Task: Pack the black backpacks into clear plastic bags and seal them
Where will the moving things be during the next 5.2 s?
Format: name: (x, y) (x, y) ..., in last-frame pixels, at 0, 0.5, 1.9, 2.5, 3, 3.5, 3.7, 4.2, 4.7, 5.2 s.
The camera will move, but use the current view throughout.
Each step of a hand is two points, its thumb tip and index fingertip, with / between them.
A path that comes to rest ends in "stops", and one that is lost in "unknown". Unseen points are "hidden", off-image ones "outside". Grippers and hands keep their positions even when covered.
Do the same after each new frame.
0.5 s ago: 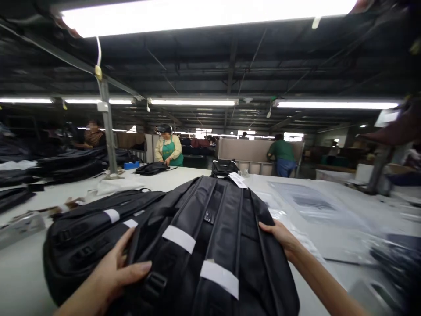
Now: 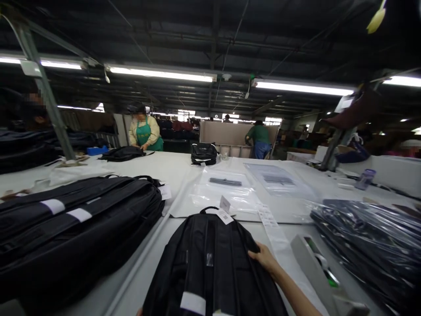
black backpack: (210, 268) (210, 254) (203, 213) (203, 213) (203, 213) (212, 226) (213, 226) (214, 228) (215, 224) (217, 215)
right hand: (248, 252)/(245, 243) (230, 228)/(241, 212) (229, 216)/(232, 217) (233, 218)/(234, 219) (232, 225)/(231, 228) (228, 232)/(233, 233) (224, 229)/(222, 233) (229, 223)/(225, 227) (230, 243)/(219, 237) (226, 244)/(221, 239)

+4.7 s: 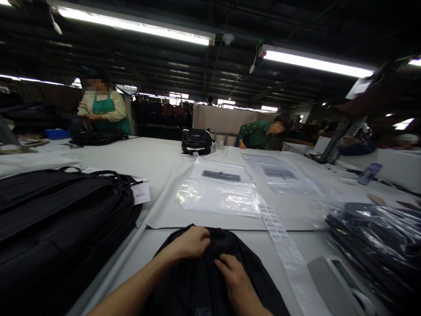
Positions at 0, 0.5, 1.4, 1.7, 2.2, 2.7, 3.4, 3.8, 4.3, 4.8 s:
black backpack: (210, 283) (211, 251) outside outside outside outside outside outside outside outside
left hand: (212, 234)/(212, 239) (210, 233)/(211, 226) outside/(230, 314) outside outside outside unknown
right hand: (229, 270)/(214, 260) (223, 268)/(216, 261) (225, 257)/(219, 251) (224, 257)/(220, 250) (222, 259)/(218, 249) (224, 259)/(222, 243) outside outside outside outside

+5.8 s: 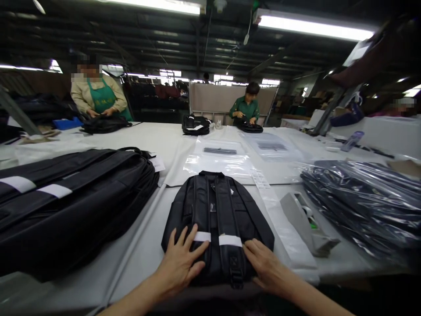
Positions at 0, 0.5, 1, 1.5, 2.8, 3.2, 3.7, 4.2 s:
black backpack: (217, 224) (215, 220) (215, 183) (216, 155) stops
left hand: (200, 262)/(206, 238) (202, 280)/(212, 261) unknown
right hand: (255, 270)/(242, 256) (241, 271)/(230, 262) unknown

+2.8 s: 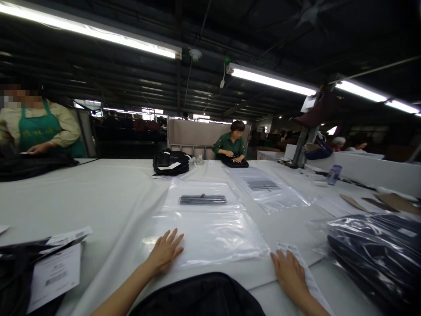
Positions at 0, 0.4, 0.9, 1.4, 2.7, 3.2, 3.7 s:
clear plastic bag: (205, 224) (205, 226) (204, 225) (203, 223) (202, 223) (199, 229) (198, 233)
left hand: (181, 248)/(183, 235) (182, 240)/(182, 242) (191, 225)/(185, 225) (220, 238)/(213, 222) (151, 227)/(148, 229) (129, 241)/(130, 241) (132, 276)/(128, 266)
right hand: (271, 255)/(270, 249) (232, 234)/(234, 241) (228, 221)/(233, 228) (223, 227)/(228, 234) (249, 233)/(250, 234) (250, 241)/(254, 240) (244, 227)/(253, 234)

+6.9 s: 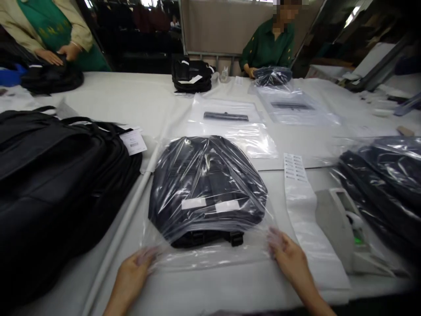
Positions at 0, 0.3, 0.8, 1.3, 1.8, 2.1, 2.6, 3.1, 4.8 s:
clear plastic bag: (209, 206) (210, 219) (211, 238) (211, 240) (207, 242) (208, 247) (204, 252) (207, 245) (202, 239)
left hand: (159, 247)/(158, 250) (120, 281)/(118, 271) outside (123, 304)/(125, 290) outside outside/(104, 306) outside/(99, 311) outside (235, 293)/(231, 276)
right hand: (268, 237)/(268, 228) (296, 260)/(293, 251) (313, 292)/(305, 272) (296, 290)/(295, 274) (317, 307)/(300, 291) outside/(308, 294) outside outside/(210, 309) (242, 287)/(240, 283)

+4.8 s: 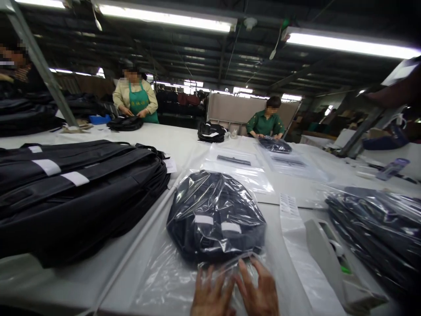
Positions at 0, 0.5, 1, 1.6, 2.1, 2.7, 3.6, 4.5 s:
black backpack: (216, 219) (217, 219) (216, 212) (217, 213) (217, 213) (218, 210) stops
clear plastic bag: (212, 239) (215, 227) (215, 239) (215, 242) (215, 237) (218, 238) (215, 231) (218, 230)
right hand: (242, 277)/(241, 264) (227, 247)/(218, 241) (234, 246)/(221, 236) (261, 282)/(246, 268) (261, 281)/(250, 273) (246, 253)/(244, 250) (236, 257)/(230, 256) (257, 306)/(246, 277)

